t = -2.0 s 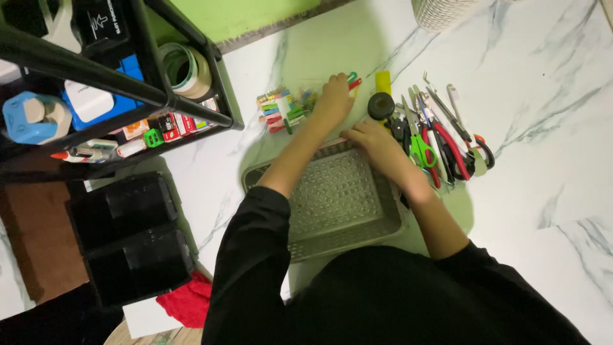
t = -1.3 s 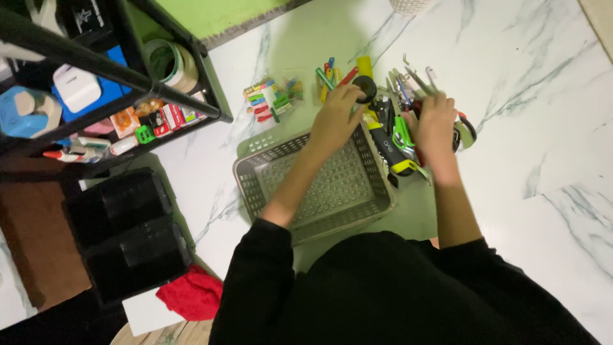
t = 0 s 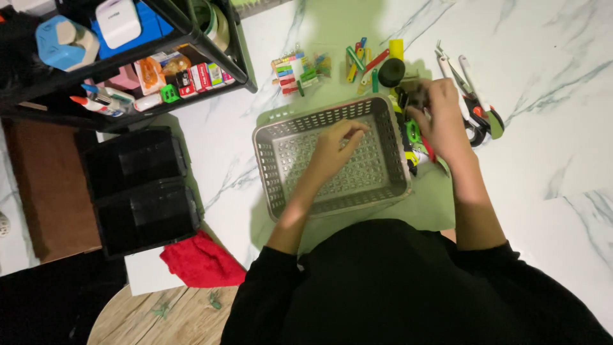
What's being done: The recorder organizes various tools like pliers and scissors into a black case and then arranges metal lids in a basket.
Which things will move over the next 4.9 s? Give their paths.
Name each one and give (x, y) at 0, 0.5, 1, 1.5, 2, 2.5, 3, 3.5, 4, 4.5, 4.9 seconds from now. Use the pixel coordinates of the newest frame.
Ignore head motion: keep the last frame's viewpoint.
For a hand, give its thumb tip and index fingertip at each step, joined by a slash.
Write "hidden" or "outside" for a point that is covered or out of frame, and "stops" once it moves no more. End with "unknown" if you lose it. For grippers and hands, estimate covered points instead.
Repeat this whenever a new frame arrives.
gray perforated plastic basket: (331, 158) (331, 158) (306, 159) (337, 148) (492, 207) (519, 220) (559, 208) stops
red-handled pliers: (423, 129) (335, 130) (357, 160) (421, 172) outside (585, 327) (444, 231) (303, 222) (297, 212) (336, 164) (331, 145)
black hinged case: (142, 192) (142, 192) (142, 192) (142, 192) (142, 192) (142, 192) (142, 192) (142, 192) (184, 173) (302, 144) (316, 141)
left hand: (361, 133)/(365, 128) (311, 152)/(311, 141) (250, 186)/(222, 172) (264, 180)/(255, 164) (441, 187)/(445, 167) (489, 196)/(492, 181) (361, 185)/(367, 176) (211, 198)/(201, 187) (232, 209)/(228, 189) (311, 207)/(318, 196) (309, 212)/(324, 194)
right hand: (410, 112)/(420, 82) (351, 136)/(335, 104) (349, 152)/(344, 122) (407, 162)/(416, 129) (590, 286)/outside (546, 288)/(575, 269) (415, 229)/(411, 204) (290, 229)/(270, 213) (286, 218)/(272, 196) (324, 151)/(323, 125) (322, 131)/(326, 113)

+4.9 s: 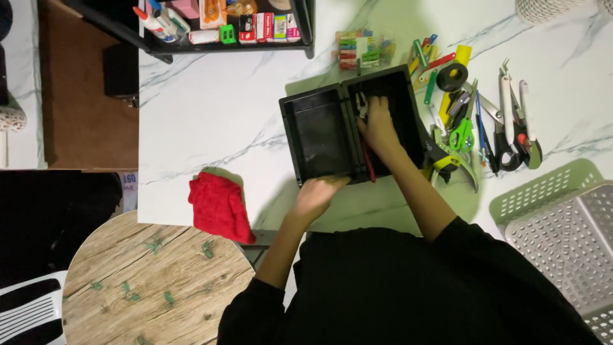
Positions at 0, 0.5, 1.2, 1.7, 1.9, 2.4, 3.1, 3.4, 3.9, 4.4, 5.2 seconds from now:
red-handled pliers: (365, 134) (393, 122) stops
black and lime-green tool: (439, 155) (439, 155) (469, 126) (552, 94) (531, 110) stops
silver metal punch pliers: (454, 168) (454, 168) (454, 168) (454, 168) (454, 168) (458, 161) (383, 114) (380, 112) (401, 111) stops
black pen: hidden hidden hidden hidden hidden hidden hidden hidden hidden (447, 126) (513, 132)
left hand: (327, 192)/(346, 178) (352, 175)/(354, 167) (418, 134)/(419, 128) (416, 145)/(419, 139) (416, 144)/(418, 139) (411, 137)/(414, 131) (364, 112)/(365, 91) (376, 114)/(380, 102) (403, 142)/(400, 127) (405, 145)/(403, 133) (413, 140)/(415, 131)
right hand: (361, 118)/(370, 101) (393, 115)/(396, 98) (447, 157)/(461, 131) (495, 136)/(518, 116) (486, 147)/(512, 130) (438, 186)/(484, 159) (367, 144)/(388, 104) (369, 129)/(386, 101) (438, 141)/(439, 131) (436, 152)/(453, 143) (509, 153)/(522, 143)

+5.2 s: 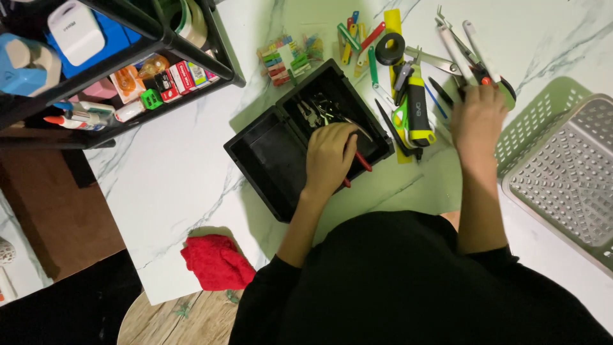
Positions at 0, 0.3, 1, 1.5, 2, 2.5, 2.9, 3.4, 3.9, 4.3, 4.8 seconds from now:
black and lime-green tool: (418, 110) (418, 110) (418, 110) (418, 110) (418, 110) (418, 110) (418, 110) (418, 110) (418, 110) (409, 96) (380, 103)
large black-handled scissors: (454, 75) (460, 76) (389, 133) (324, 152) (315, 146) (336, 129) (332, 121) (344, 129) (350, 149) stops
left hand: (356, 136)/(354, 128) (357, 136)/(356, 127) (306, 129)/(301, 117) (301, 133)/(299, 122) (305, 131)/(306, 120) (329, 128)/(327, 116) (329, 127)/(330, 110) (334, 124)/(336, 114) (356, 134)/(346, 116) (354, 129)/(343, 115) (319, 122)/(317, 107)
right hand: (459, 105)/(467, 91) (474, 110)/(482, 100) (436, 117)/(426, 116) (356, 141)/(348, 140) (337, 191)/(318, 148) (362, 168)/(350, 127) (353, 149)/(339, 125) (341, 171)/(331, 144) (396, 121)/(389, 113) (402, 120)/(423, 83) (392, 131)/(398, 84)

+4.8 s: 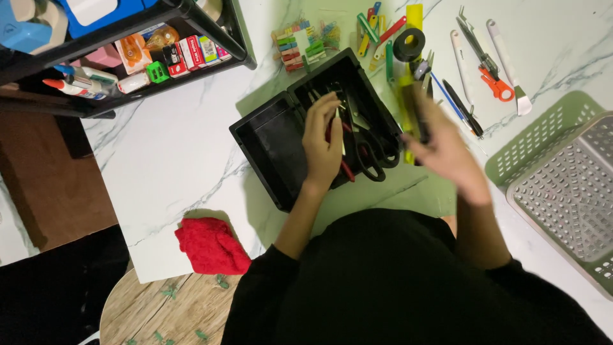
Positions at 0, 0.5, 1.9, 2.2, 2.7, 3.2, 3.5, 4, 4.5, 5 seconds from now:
black and lime-green tool: (409, 105) (350, 105) (358, 110) stops
green-handled scissors: (416, 109) (416, 109) hidden hidden (420, 126) (378, 111) stops
slim black pick tool: hidden hidden hidden hidden (423, 89) (409, 85) (417, 76) (340, 107) (311, 117) hidden
left hand: (338, 118)/(338, 103) (330, 121)/(326, 102) (364, 130)/(362, 113) (364, 129)/(362, 113) (348, 123)/(347, 106) (335, 119)/(334, 107) (332, 121)/(332, 109) (301, 120)/(297, 110) (299, 121)/(293, 109) (309, 119)/(303, 107)
right hand: (411, 134)/(423, 87) (350, 122)/(349, 93) (410, 104)/(414, 90) (420, 105)/(423, 95) (433, 93)/(438, 82) (433, 88)/(429, 81) (438, 84)/(435, 78) (356, 105)/(354, 103) (312, 122)/(315, 117) (313, 122)/(303, 109)

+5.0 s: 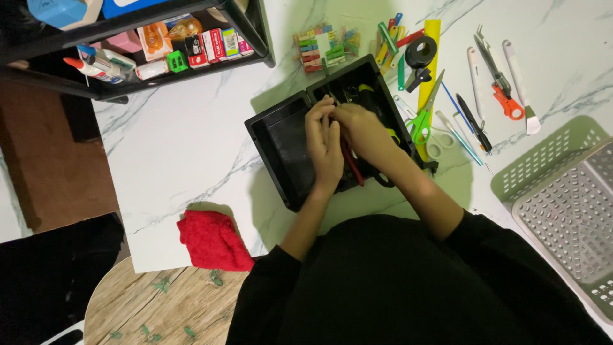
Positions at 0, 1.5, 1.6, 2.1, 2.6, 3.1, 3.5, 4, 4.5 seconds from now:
small black staple remover: (418, 80) (429, 78) (415, 78) (338, 99) (339, 105) hidden hidden hidden hidden
black tape roll: (421, 52) (421, 52) (421, 52) (421, 52) (421, 52) (421, 53) (380, 81) (356, 86) (349, 95)
left hand: (336, 122)/(331, 109) (329, 121)/(327, 109) (324, 121)/(322, 109) (322, 121)/(319, 106) (337, 124)/(332, 108) (349, 124)/(346, 111) (347, 124)/(341, 110) (350, 125)/(343, 108) (371, 128)/(364, 104)
right hand: (338, 125)/(329, 111) (430, 78)/(442, 64) (422, 74)/(426, 58) (340, 106)/(341, 90) (345, 121)/(338, 94) (417, 79)/(428, 52) (387, 96)/(400, 71) (362, 106)/(360, 83) (369, 109)/(363, 95)

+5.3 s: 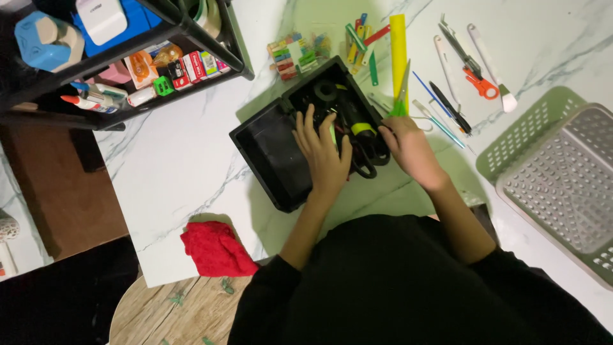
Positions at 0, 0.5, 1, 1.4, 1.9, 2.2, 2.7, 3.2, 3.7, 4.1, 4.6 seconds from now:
white scissors: (393, 113) (415, 131) (424, 134) (447, 144) (312, 176) (314, 164) (312, 156) (314, 161) stops
white needle-tipped pen tool: (448, 123) (448, 123) (448, 123) (448, 123) (448, 123) (448, 123) (448, 123) (438, 119) (374, 160) (321, 167) (323, 149)
left hand: (346, 137)/(332, 115) (359, 142)/(352, 125) (369, 147)/(362, 130) (365, 161)/(358, 146) (321, 177)/(303, 159) (318, 168)/(308, 152) (333, 169)/(318, 150) (337, 167)/(323, 146) (327, 171)/(334, 161) (317, 162)/(313, 151) (337, 159)/(316, 140)
right hand: (382, 131)/(384, 123) (414, 137)/(415, 126) (414, 143)/(422, 130) (436, 150)/(439, 142) (334, 188)/(325, 169) (350, 181)/(342, 170) (438, 133)/(437, 119) (438, 133)/(446, 119) (384, 171)/(379, 164) (356, 184)/(343, 177) (435, 141)/(443, 122)

